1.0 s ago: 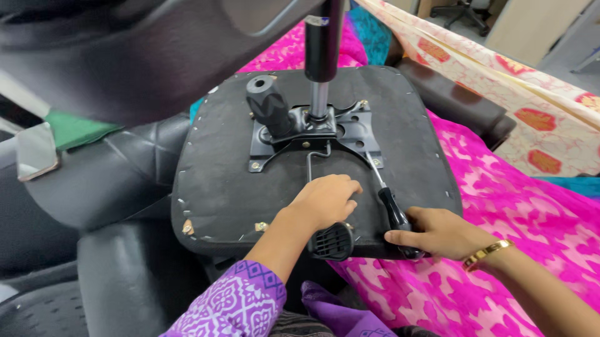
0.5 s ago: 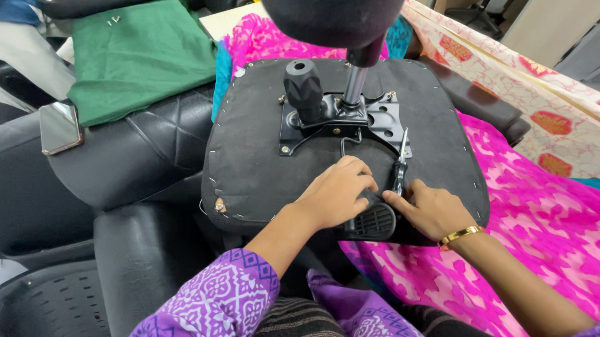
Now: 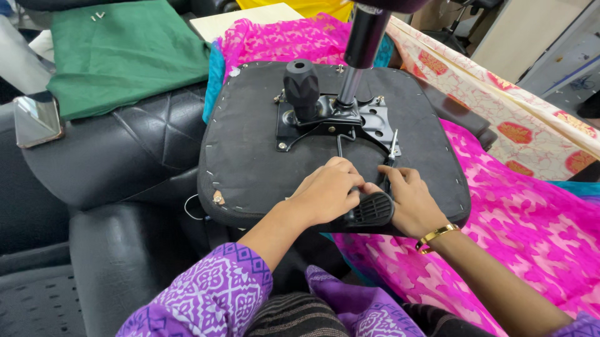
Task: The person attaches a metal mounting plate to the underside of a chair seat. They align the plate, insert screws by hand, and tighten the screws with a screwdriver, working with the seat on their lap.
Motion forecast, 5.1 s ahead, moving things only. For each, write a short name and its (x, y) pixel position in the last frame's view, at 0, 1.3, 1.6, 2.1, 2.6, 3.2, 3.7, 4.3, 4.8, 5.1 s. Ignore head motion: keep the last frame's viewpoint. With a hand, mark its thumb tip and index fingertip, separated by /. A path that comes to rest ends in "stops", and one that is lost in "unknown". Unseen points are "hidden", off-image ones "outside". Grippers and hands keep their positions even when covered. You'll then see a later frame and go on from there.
black chair seat with metal mechanism: (333, 140) (313, 143) (315, 144) (314, 142) (313, 149) (323, 155) (322, 158) (315, 155) (321, 157) (331, 157)
black-handled screwdriver: (389, 167) (358, 146) (358, 146) (358, 146) (358, 146) (438, 163) (459, 174) (295, 240) (344, 236) (375, 230)
left hand: (355, 195)/(360, 190) (221, 145)/(196, 149) (224, 142)/(214, 163) (223, 134)/(225, 154) (232, 153)/(228, 176) (231, 156)/(229, 178) (220, 142)/(232, 158) (220, 134)/(219, 162) (222, 141)/(225, 177) (242, 156)/(248, 196)
right hand: (370, 190)/(382, 167) (332, 200)/(351, 198) (340, 197)/(356, 202) (357, 190)/(374, 185) (362, 185)/(378, 192) (439, 180)/(456, 164) (490, 176)/(489, 175) (333, 223)/(331, 237) (372, 221)/(372, 242) (400, 218)/(399, 229)

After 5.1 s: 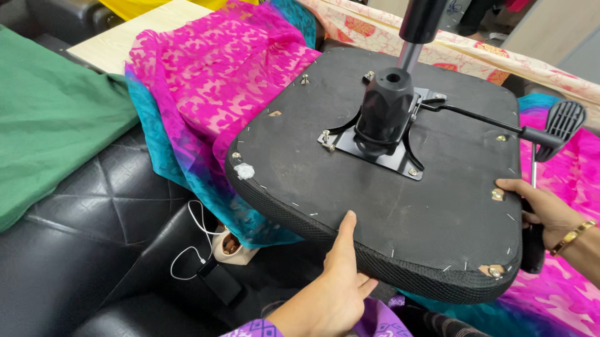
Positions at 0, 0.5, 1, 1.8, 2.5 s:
black chair seat with metal mechanism: (382, 159) (371, 159) (373, 164) (368, 159) (368, 159)
black-handled screwdriver: (532, 213) (520, 219) (523, 201) (482, 222) (455, 207)
left hand: (348, 214)/(353, 249) (339, 222)/(340, 258) (302, 214)/(253, 230) (339, 161)/(330, 152) (319, 129)/(311, 133)
right hand: (505, 186)/(505, 196) (485, 193)/(498, 210) (486, 189)/(544, 169) (450, 240)/(442, 226) (429, 231)/(431, 220)

